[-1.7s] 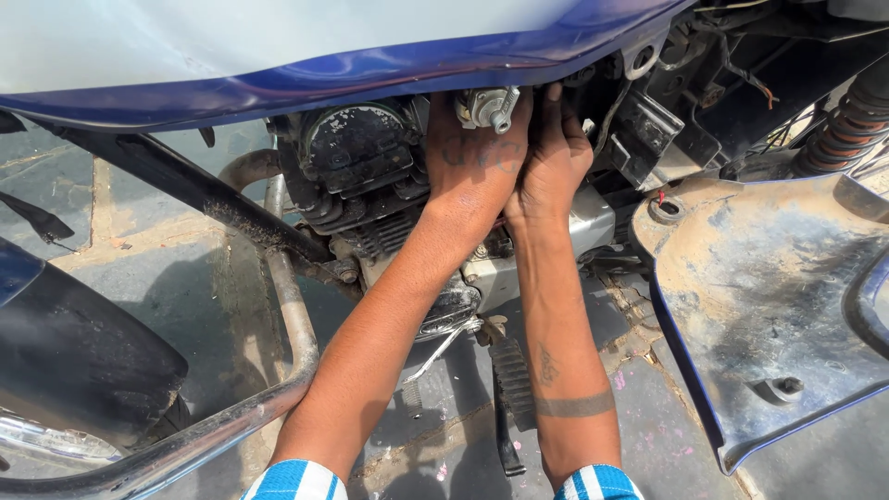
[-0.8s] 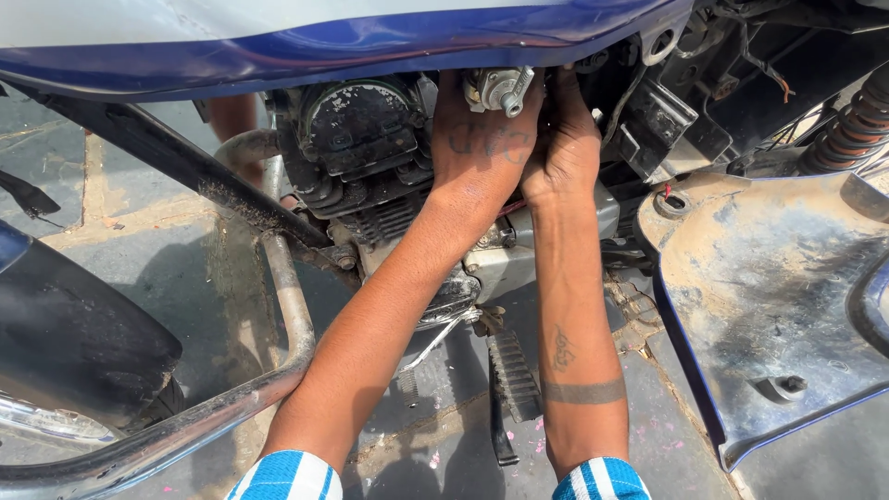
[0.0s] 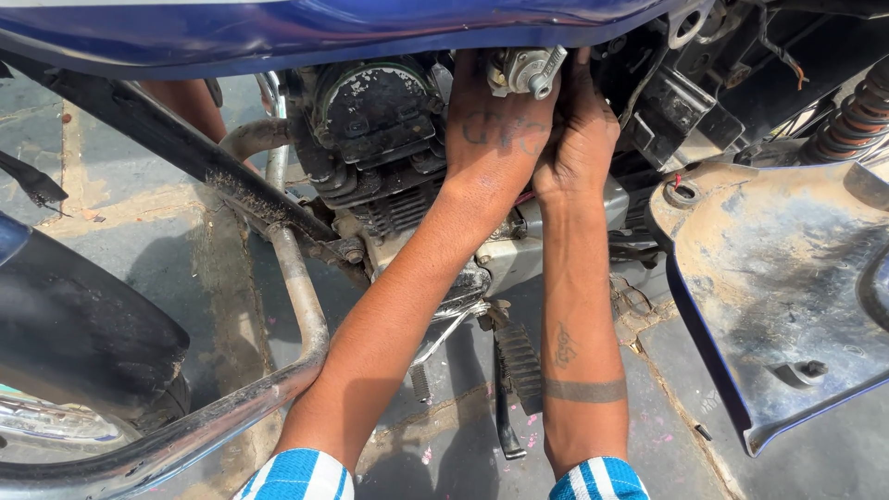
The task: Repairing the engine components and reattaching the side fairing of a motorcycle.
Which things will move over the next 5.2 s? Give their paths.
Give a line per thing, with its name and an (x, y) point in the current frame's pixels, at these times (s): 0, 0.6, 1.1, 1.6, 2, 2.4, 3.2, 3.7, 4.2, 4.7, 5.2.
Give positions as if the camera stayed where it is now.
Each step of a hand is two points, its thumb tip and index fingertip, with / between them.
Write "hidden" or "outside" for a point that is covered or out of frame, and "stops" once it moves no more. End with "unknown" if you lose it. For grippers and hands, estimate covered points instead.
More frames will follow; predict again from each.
left hand: (537, 83)/(539, 49) (540, 82)/(543, 45) (545, 77)/(548, 43) (539, 69)/(539, 31) (537, 76)/(546, 36) (546, 68)/(546, 28) (540, 69)/(539, 32) (541, 74)/(541, 33) (538, 69)/(544, 19) (544, 71)/(545, 33) (545, 77)/(542, 45)
right hand: (582, 60)/(562, 47) (588, 57)/(562, 47) (587, 58)/(569, 42) (584, 55)/(562, 41) (585, 43)/(564, 34) (588, 49)/(565, 34) (581, 49)/(555, 48) (580, 48)/(554, 34) (583, 54)/(554, 43) (584, 46)/(559, 46) (626, 50)/(582, 47)

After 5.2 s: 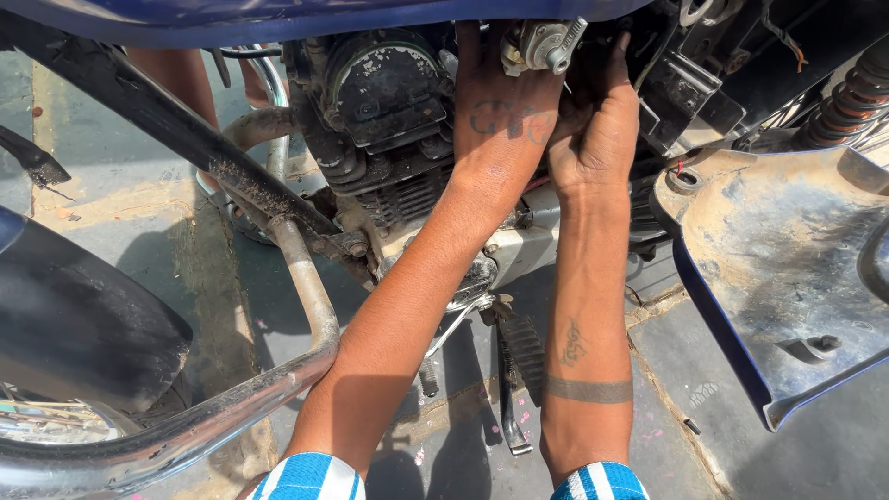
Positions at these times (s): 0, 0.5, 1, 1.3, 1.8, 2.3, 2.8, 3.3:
left hand: (552, 66)/(550, 34) (542, 76)/(548, 37) (521, 61)/(497, 33) (532, 55)/(535, 30) (538, 50)/(537, 25) (535, 41)/(532, 29) (532, 45)/(534, 28) (533, 45)/(525, 16)
right hand: (632, 39)/(587, 37) (611, 36)/(583, 44) (644, 31)/(616, 70) (641, 35)/(615, 71) (560, 75)/(568, 56) (536, 70)/(573, 91) (542, 62)/(578, 63) (592, 62)/(602, 102)

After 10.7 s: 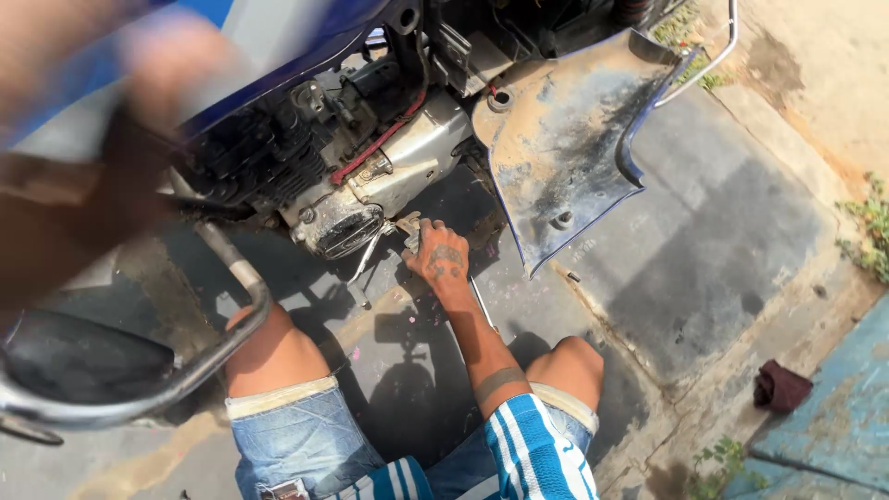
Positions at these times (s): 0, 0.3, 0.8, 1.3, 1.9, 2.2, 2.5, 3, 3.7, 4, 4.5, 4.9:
blue and silver side fairing panel: (576, 142) (574, 123) outside outside outside (526, 23) (549, 135) stops
right hand: (400, 243)/(423, 217) (423, 210)/(454, 195) (406, 261)/(411, 229) (409, 236)/(421, 214) (431, 242)/(441, 224) (362, 185)/(368, 180) (396, 97)/(401, 93) (404, 136)/(408, 128) (409, 235)/(416, 233) (411, 237)/(414, 235) (414, 237)/(421, 238) (413, 238)/(423, 241)

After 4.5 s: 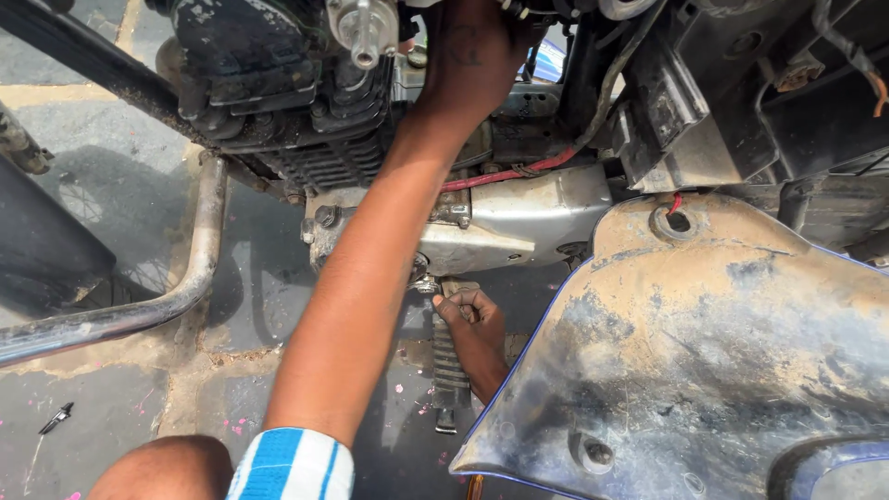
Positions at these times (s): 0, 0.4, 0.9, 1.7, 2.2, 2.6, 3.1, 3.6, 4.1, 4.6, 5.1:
left hand: (527, 19)/(510, 22) (531, 19)/(523, 13) (526, 16)/outside (521, 26)/(505, 2) (538, 7)/outside (548, 36)/(547, 17) (529, 30)/(521, 13) (537, 31)/(517, 9) (472, 66)/(448, 3) (403, 56)/(367, 4) (399, 60)/(380, 9)
right hand: (437, 301)/(445, 307) (436, 301)/(444, 313) (442, 298)/(450, 310) (438, 297)/(445, 310) (450, 299)/(455, 312) (455, 301)/(459, 314) (449, 296)/(460, 310) (447, 297)/(459, 313) (426, 200)/(433, 174) (496, 1)/outside (492, 12)/(451, 7)

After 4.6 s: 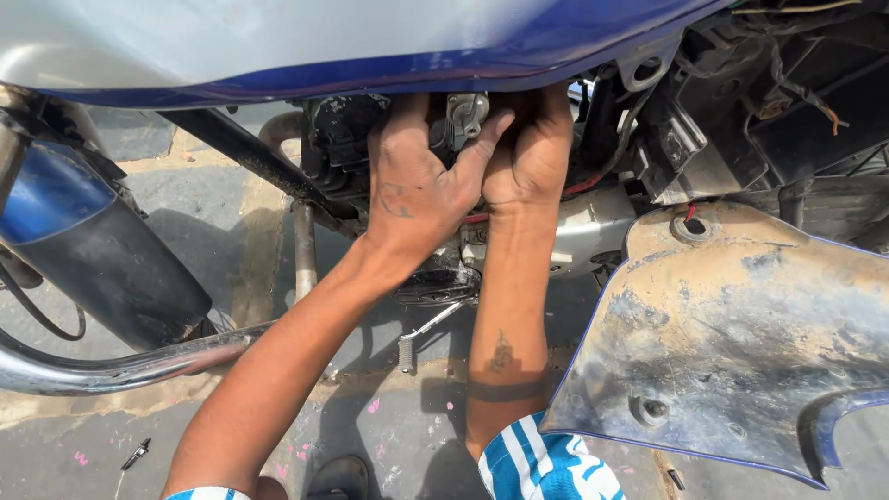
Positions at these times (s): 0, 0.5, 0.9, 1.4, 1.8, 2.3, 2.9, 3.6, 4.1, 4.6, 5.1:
blue and silver side fairing panel: (736, 337) (736, 337) (736, 337) (736, 337) (736, 337) (736, 337) (736, 337) (736, 337) (736, 337) (736, 337) (822, 328)
left hand: (502, 122)/(472, 88) (485, 121)/(476, 89) (478, 116)/(467, 85) (498, 109)/(479, 91) (504, 107)/(479, 84) (502, 111)/(470, 74) (511, 97)/(479, 73) (577, 75)/(552, 55) (565, 75)/(549, 63) unknown
right hand: (551, 70)/(519, 53) (550, 80)/(517, 78) (545, 77)/(504, 74) (557, 86)/(508, 85) (541, 82)/(526, 67) (524, 90)/(499, 72) (551, 130)/(504, 127) (481, 420)/(477, 407) (552, 423)/(554, 402) (649, 404)/(653, 375) (803, 363)/(820, 332)

